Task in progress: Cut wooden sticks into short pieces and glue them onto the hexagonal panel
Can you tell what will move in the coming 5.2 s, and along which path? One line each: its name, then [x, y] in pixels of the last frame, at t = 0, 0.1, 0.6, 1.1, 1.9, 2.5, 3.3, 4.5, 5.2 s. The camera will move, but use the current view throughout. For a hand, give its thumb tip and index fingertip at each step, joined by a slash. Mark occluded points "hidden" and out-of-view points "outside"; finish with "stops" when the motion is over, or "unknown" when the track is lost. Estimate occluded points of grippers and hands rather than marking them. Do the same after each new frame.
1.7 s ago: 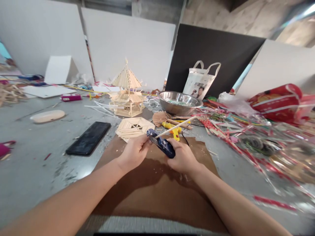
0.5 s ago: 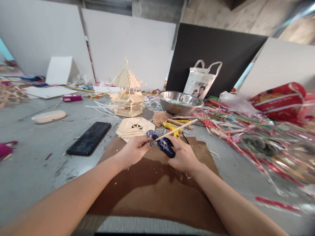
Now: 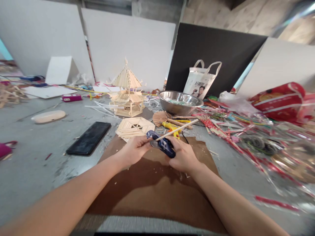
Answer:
blue-handled cutting pliers: [163, 145] [164, 145] [162, 143] [163, 144] [163, 148] [163, 143] [164, 147] [166, 146] [192, 128]
left hand: [155, 145]/[154, 152] [156, 145]/[153, 153] [151, 141]/[151, 145] [156, 144]/[156, 150] [152, 147]/[152, 155] [155, 143]/[157, 146] [154, 145]/[153, 154] [157, 146]/[156, 155] [157, 144]/[157, 150]
right hand: [169, 156]/[164, 139] [168, 156]/[164, 140] [166, 154]/[163, 141] [168, 155]/[163, 139] [168, 160]/[162, 147] [167, 155]/[164, 140] [169, 157]/[163, 141] [173, 158]/[163, 140] [188, 132]/[197, 122]

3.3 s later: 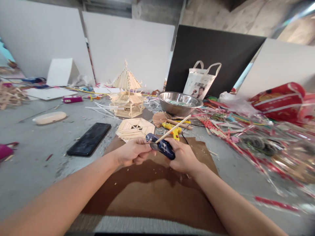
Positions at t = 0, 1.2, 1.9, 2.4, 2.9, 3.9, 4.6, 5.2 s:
blue-handled cutting pliers: [163, 147] [165, 147] [192, 128] [196, 140] stops
thin wooden stick: [170, 131] [172, 132] [170, 135] [165, 142] [157, 147] [156, 143] [156, 147] [161, 142]
left hand: [153, 146]/[153, 154] [157, 147]/[155, 155] [156, 145]/[156, 151] [151, 146]/[149, 150] [153, 150]/[150, 153] [152, 145]/[149, 150] [157, 150]/[155, 155] [151, 140]/[151, 143]
right hand: [169, 158]/[163, 141] [172, 158]/[162, 141] [187, 133]/[197, 123] [192, 132]/[200, 130] [158, 152]/[155, 150] [164, 146]/[162, 145] [160, 151]/[157, 138] [174, 136]/[175, 135]

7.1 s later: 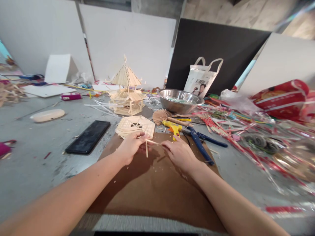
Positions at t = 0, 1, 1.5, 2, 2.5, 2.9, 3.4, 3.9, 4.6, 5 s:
thin wooden stick: [150, 142] [159, 144] [158, 144] [158, 143] [158, 143] [158, 143] [158, 143] [158, 143] [154, 142] [159, 150]
left hand: [151, 136]/[149, 139] [160, 147]/[161, 148] [160, 147]/[158, 153] [159, 146]/[157, 152] [158, 146]/[156, 152] [158, 146]/[156, 151] [158, 146]/[156, 152] [158, 147]/[157, 151] [152, 141]/[152, 141] [159, 154]/[160, 154]
right hand: [165, 147]/[161, 146] [158, 151]/[156, 156] [156, 152]/[155, 155] [156, 151]/[152, 155] [156, 151]/[152, 155] [155, 152]/[152, 155] [156, 152]/[152, 156] [156, 152]/[154, 157] [162, 147]/[157, 146] [162, 144]/[163, 144]

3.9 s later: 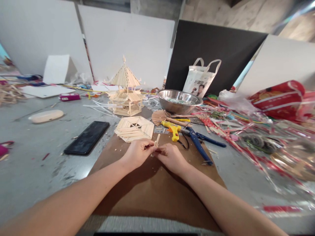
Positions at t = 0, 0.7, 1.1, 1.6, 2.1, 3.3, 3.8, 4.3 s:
blue-handled cutting pliers: [197, 140] [197, 140] [197, 140] [197, 140] [197, 140] [196, 139] [197, 140] [201, 123]
thin wooden stick: [157, 143] [153, 142] [158, 150] [149, 142] [149, 141] [149, 139] stops
left hand: [157, 147]/[156, 151] [151, 142]/[151, 141] [158, 154]/[159, 154] [154, 140]/[153, 140] [150, 136]/[149, 137] [150, 142]/[153, 137] [150, 142]/[151, 140] [149, 141]/[150, 138]
right hand: [155, 152]/[153, 157] [160, 148]/[156, 146] [161, 144]/[161, 145] [159, 146]/[155, 141] [156, 149]/[155, 151] [189, 143]/[199, 143] [193, 140]/[201, 141] [199, 122]/[204, 119]

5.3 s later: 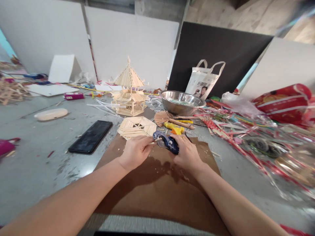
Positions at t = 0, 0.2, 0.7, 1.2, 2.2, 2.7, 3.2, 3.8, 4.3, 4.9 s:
blue-handled cutting pliers: [167, 142] [167, 142] [167, 143] [167, 143] [167, 143] [167, 143] [171, 139] [167, 144] [167, 143] [168, 151]
left hand: [152, 143]/[153, 146] [153, 144]/[153, 146] [153, 144]/[153, 147] [153, 144]/[154, 147] [153, 145]/[155, 146] [153, 146]/[155, 146] [155, 145]/[158, 141] [154, 145]/[156, 146] stops
right hand: [171, 151]/[168, 138] [171, 151]/[168, 138] [173, 152]/[168, 138] [172, 151]/[168, 139] [172, 152]/[168, 138] [173, 153]/[169, 141] [175, 148]/[172, 137] [171, 153]/[168, 139] [171, 150]/[171, 145] [162, 155]/[169, 147]

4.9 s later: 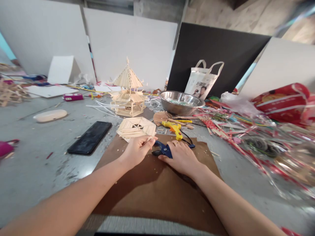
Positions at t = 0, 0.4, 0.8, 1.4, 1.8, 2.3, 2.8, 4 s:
blue-handled cutting pliers: [166, 151] [175, 161] stops
thin wooden stick: [150, 140] [154, 152] [152, 146] [153, 139] [160, 149] [160, 152] stops
left hand: [154, 141]/[156, 145] [159, 141]/[162, 143] [156, 139]/[160, 141] [151, 136]/[151, 136] [156, 152]/[154, 153] [162, 158]/[161, 161] [162, 158]/[159, 164] [162, 156]/[159, 162]
right hand: [161, 155]/[168, 147] [159, 151]/[160, 154] [155, 159]/[158, 162] [166, 144]/[165, 148] [166, 148]/[166, 149] [162, 150]/[160, 152] [161, 153]/[160, 155] [163, 152]/[162, 155]

